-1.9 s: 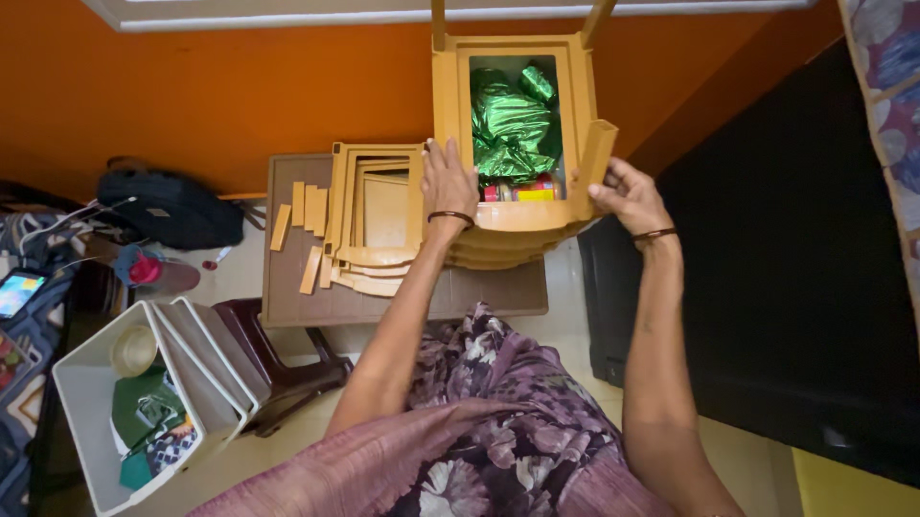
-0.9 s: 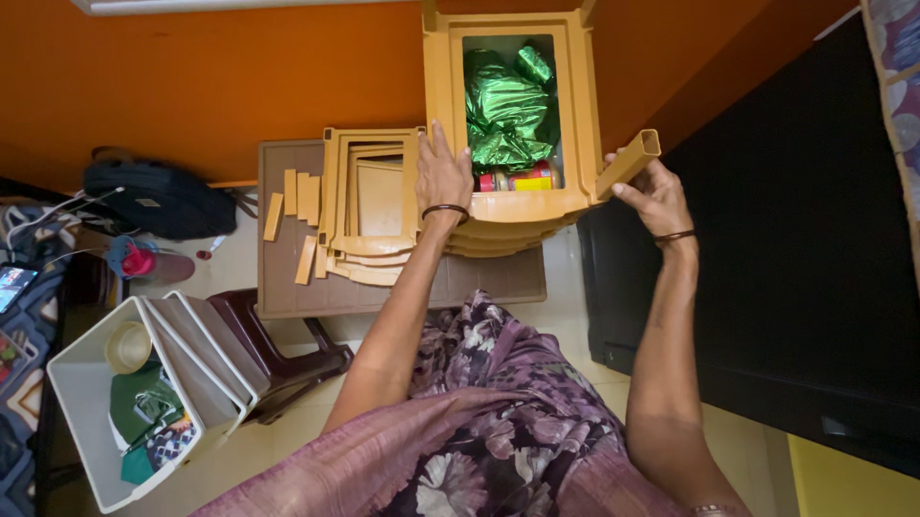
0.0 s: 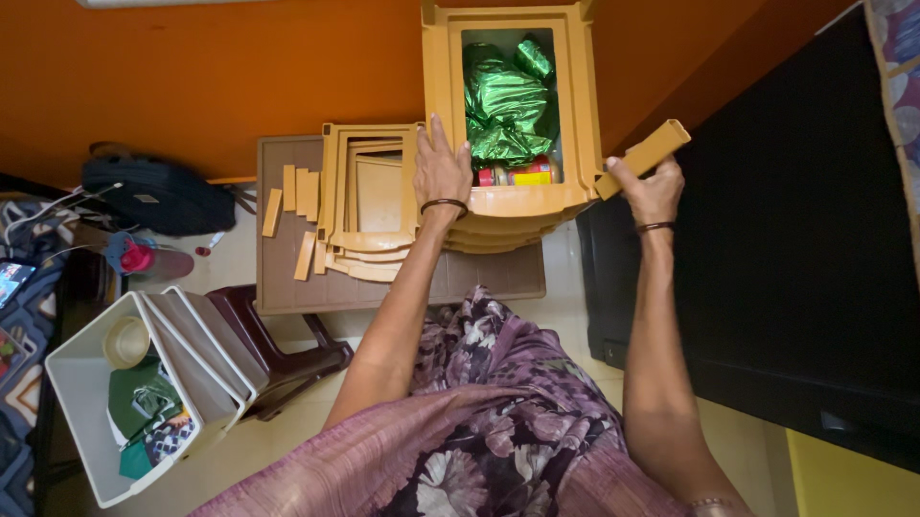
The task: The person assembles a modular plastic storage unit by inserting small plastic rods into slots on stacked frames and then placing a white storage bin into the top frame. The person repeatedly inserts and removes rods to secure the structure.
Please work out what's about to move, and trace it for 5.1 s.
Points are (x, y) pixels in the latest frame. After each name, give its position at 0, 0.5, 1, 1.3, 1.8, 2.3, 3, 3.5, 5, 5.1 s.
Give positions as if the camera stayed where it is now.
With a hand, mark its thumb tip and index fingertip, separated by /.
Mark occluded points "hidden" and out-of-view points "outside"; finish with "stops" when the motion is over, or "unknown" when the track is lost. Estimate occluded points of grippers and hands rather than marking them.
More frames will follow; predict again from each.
tan plastic rod: (643, 158) (635, 154) (624, 165) (624, 166) (614, 173) (610, 183) (607, 176) hidden hidden hidden
left hand: (465, 145)/(431, 114) (464, 145)/(429, 115) (465, 144)/(429, 112) (464, 144)/(429, 112) (464, 146)/(429, 114) (464, 150)/(430, 119) (463, 149)/(429, 116) (455, 159)/(427, 131) (328, 295)/(322, 296) (321, 294)/(315, 300)
right hand: (614, 162)/(631, 151) (605, 158)/(630, 145) (588, 178)/(618, 155) (665, 123)/(660, 102) (611, 102)/(606, 99) (610, 115)/(601, 110) (606, 110)/(601, 102) (579, 114)/(578, 102) (432, 169)/(424, 163) (436, 170)/(428, 163)

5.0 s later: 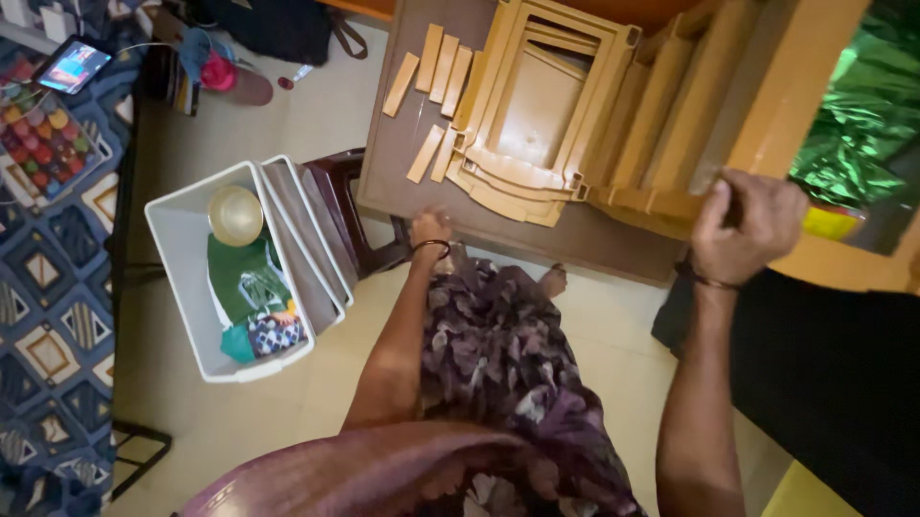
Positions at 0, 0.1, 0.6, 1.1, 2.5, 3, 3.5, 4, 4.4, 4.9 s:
tan plastic rod: (425, 154) (425, 154) (425, 154) (412, 147) (696, 173) (765, 165) (760, 165) (757, 170) hidden hidden
left hand: (448, 217)/(438, 213) (438, 209)/(427, 211) (418, 171)/(409, 159) (416, 169)/(400, 161) (704, 208)/(719, 140) (778, 209)/(862, 154) (757, 203)/(824, 156) (758, 215)/(820, 151) (913, 134)/(908, 72) (877, 115)/(818, 88)
right hand: (727, 191)/(725, 181) (729, 193)/(727, 182) (723, 192)/(720, 184) (717, 187)/(717, 176) (698, 199)/(752, 131) (694, 203)/(728, 168) (703, 200)/(734, 164) (741, 203)/(760, 164) outside outside

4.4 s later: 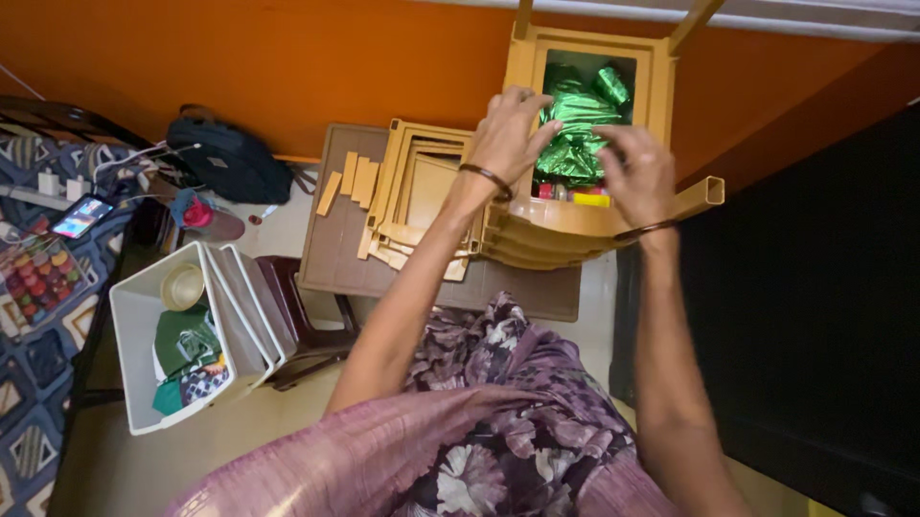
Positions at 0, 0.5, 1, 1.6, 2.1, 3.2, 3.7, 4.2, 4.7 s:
tan plastic rod: (693, 200) (693, 200) (669, 214) (666, 217) (662, 207) (672, 210) stops
left hand: (557, 127)/(546, 102) (557, 129)/(531, 125) (547, 141)/(523, 134) (541, 138)/(523, 128) (547, 115)/(532, 110) (426, 225)/(427, 219) (368, 263)/(369, 252) (333, 303)/(337, 291) (312, 336)/(314, 324)
right hand: (599, 150)/(598, 129) (709, 130)/(713, 111) (674, 148)/(673, 140) (673, 149)/(673, 142) (664, 137)/(665, 129) (542, 216)/(541, 206) (481, 268)/(481, 254) (422, 318)/(423, 304) (405, 343)/(404, 328)

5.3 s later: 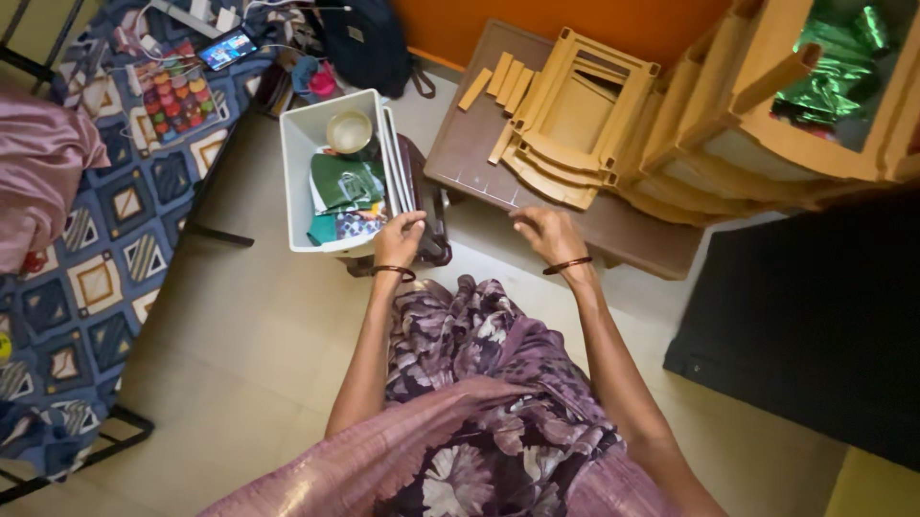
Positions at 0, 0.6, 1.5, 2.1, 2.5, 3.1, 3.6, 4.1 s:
white storage bin with bags and a round tub: (338, 172) (351, 181) (359, 178) (461, 141) (606, 207) (761, 251) (823, 214) (880, 169)
left hand: (420, 224)/(420, 214) (317, 228)/(302, 217) (310, 210)/(302, 195) (397, 164)/(394, 136) (543, 197)/(550, 170) (692, 235)/(707, 209) (747, 215)/(761, 182) (799, 182)/(808, 142)
right hand: (516, 227)/(515, 213) (418, 227)/(417, 213) (413, 219)/(414, 202) (519, 217)/(526, 197) (647, 288)/(656, 277) (790, 354)/(805, 344) (874, 317)/(889, 304) outside

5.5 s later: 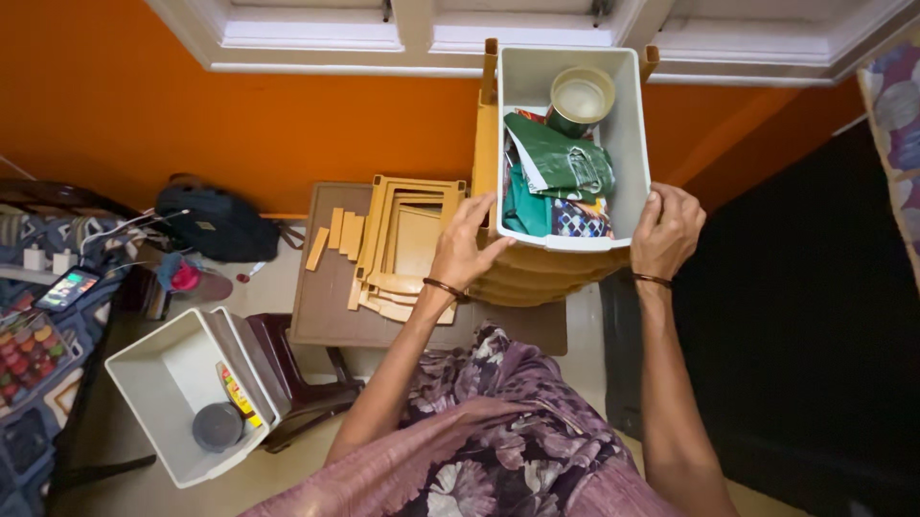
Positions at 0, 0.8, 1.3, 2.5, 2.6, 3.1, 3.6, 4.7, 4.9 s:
left hand: (511, 241)/(493, 192) (506, 241)/(496, 201) (533, 214)/(510, 175) (553, 184)/(538, 166) (574, 194)/(563, 173) (682, 246)/(673, 230) (677, 250)/(673, 241) (458, 224)/(451, 187) (468, 233)/(461, 183)
right hand: (652, 196)/(655, 187) (679, 195)/(672, 187) (654, 189)/(652, 186) (691, 229)/(692, 214) (674, 256)/(677, 234) (639, 269)/(651, 254) (634, 274)/(646, 263) (684, 213)/(689, 188) (565, 194)/(561, 172)

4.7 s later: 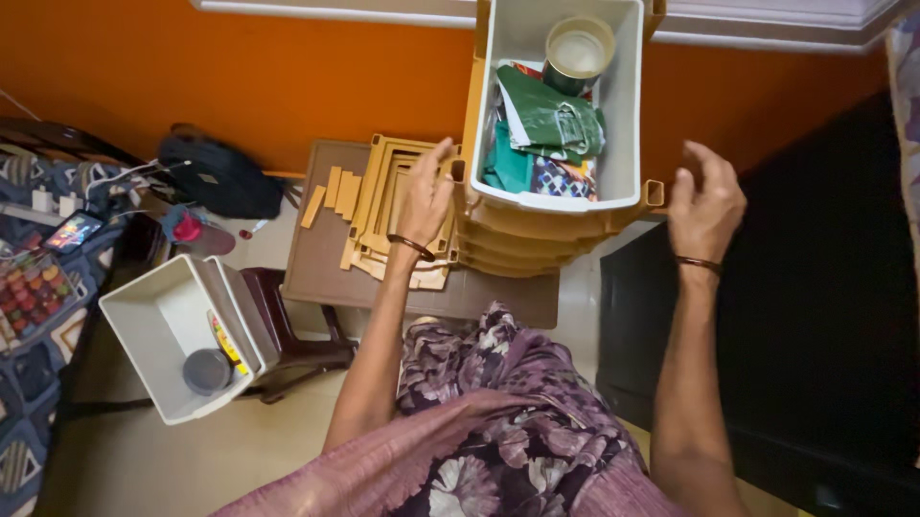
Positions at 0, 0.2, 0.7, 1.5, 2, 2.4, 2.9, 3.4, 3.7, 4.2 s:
left hand: (450, 178)/(445, 139) (461, 189)/(456, 137) (489, 190)/(485, 160) (495, 194)/(492, 166) (494, 190)/(490, 164) (495, 186)/(491, 162) (457, 191)/(450, 129) outside outside outside
right hand: (685, 173)/(692, 146) (561, 145)/(557, 120) (428, 129)/(416, 115) (415, 126)/(411, 108) (418, 132)/(417, 115) (416, 133)/(418, 119) (508, 75)/(505, 57) outside outside outside

